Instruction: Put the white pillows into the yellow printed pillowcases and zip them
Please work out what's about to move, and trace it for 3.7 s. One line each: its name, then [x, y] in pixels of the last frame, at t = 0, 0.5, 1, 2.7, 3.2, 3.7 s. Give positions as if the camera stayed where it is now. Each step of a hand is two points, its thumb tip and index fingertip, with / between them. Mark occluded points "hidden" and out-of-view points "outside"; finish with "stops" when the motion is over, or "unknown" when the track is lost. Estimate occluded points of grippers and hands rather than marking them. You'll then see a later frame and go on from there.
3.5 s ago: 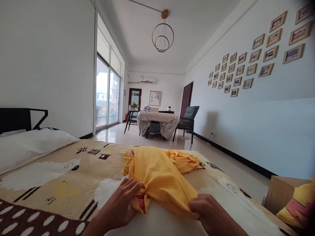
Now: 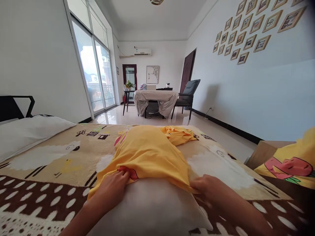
white pillow: [150, 206] [150, 206] [150, 206] [169, 154] [141, 153] [148, 167]
yellow printed pillowcase: [147, 157] [147, 141] [144, 129] [140, 142] stops
right hand: [198, 194]/[199, 199] [192, 141]/[207, 147] [171, 119]/[173, 118] [206, 143]/[193, 137] [205, 166]/[190, 166] [188, 162]/[182, 168]

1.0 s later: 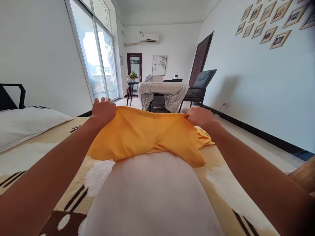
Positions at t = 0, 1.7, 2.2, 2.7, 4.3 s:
white pillow: [153, 195] outside outside outside outside
yellow printed pillowcase: [148, 132] [140, 160] stops
left hand: [116, 109]/[113, 112] [86, 131]/[82, 163] [43, 157]/[52, 161] unknown
right hand: [187, 118]/[189, 118] outside/[268, 176] unknown

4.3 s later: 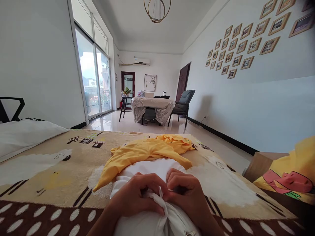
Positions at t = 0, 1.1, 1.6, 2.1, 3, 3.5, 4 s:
white pillow: [153, 190] [151, 199] outside outside outside [156, 198] [163, 200]
left hand: [170, 218]/[165, 197] [169, 210]/[159, 204] [171, 215]/[161, 215] [184, 233]/[173, 229] [166, 200]/[174, 203] unknown
right hand: [159, 195]/[171, 199] outside unknown

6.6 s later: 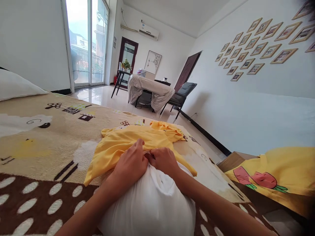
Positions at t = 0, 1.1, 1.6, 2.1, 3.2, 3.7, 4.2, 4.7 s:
white pillow: [150, 202] [164, 199] [139, 193] [141, 194] [150, 192] [158, 177] [174, 177] [176, 186]
yellow printed pillowcase: [133, 140] [134, 141] [139, 141] [142, 142] [144, 150] [158, 149] [176, 144] [173, 148]
left hand: [142, 155]/[144, 149] [138, 151]/[141, 150] [137, 147]/[138, 144] [144, 149]/[144, 147] [141, 152]/[135, 155] [156, 165]/[160, 167] [162, 165]/[161, 152] [152, 162]/[160, 155]

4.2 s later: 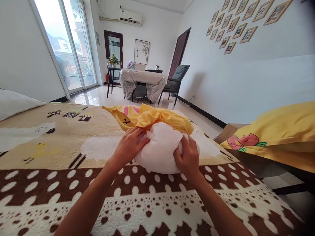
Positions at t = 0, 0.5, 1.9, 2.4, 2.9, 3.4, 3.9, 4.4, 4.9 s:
white pillow: [160, 147] [160, 152] [161, 147] [165, 143] [129, 89] [96, 83] [91, 86] [79, 117] [91, 115]
yellow printed pillowcase: [150, 118] [152, 123] [150, 126] [151, 122] [88, 87] [48, 85] [28, 75] [41, 70] outside
left hand: [148, 139]/[147, 130] [141, 139]/[148, 133] [139, 139]/[139, 140] [135, 137]/[136, 142] [103, 129]/[102, 136] [84, 126]/[80, 131] [65, 124]/[43, 102] [20, 127]/[15, 124] [36, 159]/[19, 161]
right hand: [177, 146]/[179, 134] [149, 163]/[146, 147] [146, 147]/[150, 146] [140, 159]/[139, 146] [118, 127]/[110, 125] [83, 121]/[86, 124] [89, 136]/[80, 137] [99, 102]/[109, 93] [118, 62]/[115, 65]

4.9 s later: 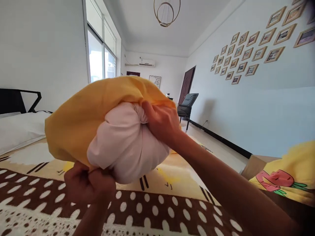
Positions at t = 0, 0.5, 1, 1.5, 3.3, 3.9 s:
white pillow: [129, 140] [169, 180] [170, 186] [174, 177] [185, 160] [177, 166]
yellow printed pillowcase: [98, 111] [217, 155] [215, 165] [215, 159] [191, 145] [177, 147]
left hand: [95, 166]/[89, 166] [136, 157]/[141, 159] [152, 152]/[144, 162] [133, 144]/[131, 144] [146, 151]/[150, 151] [135, 151]/[140, 147]
right hand: [148, 110]/[145, 109] [150, 157]/[154, 159] [162, 197]/[162, 191] [166, 176]/[165, 159] [150, 164]/[147, 157] [147, 172]/[142, 165]

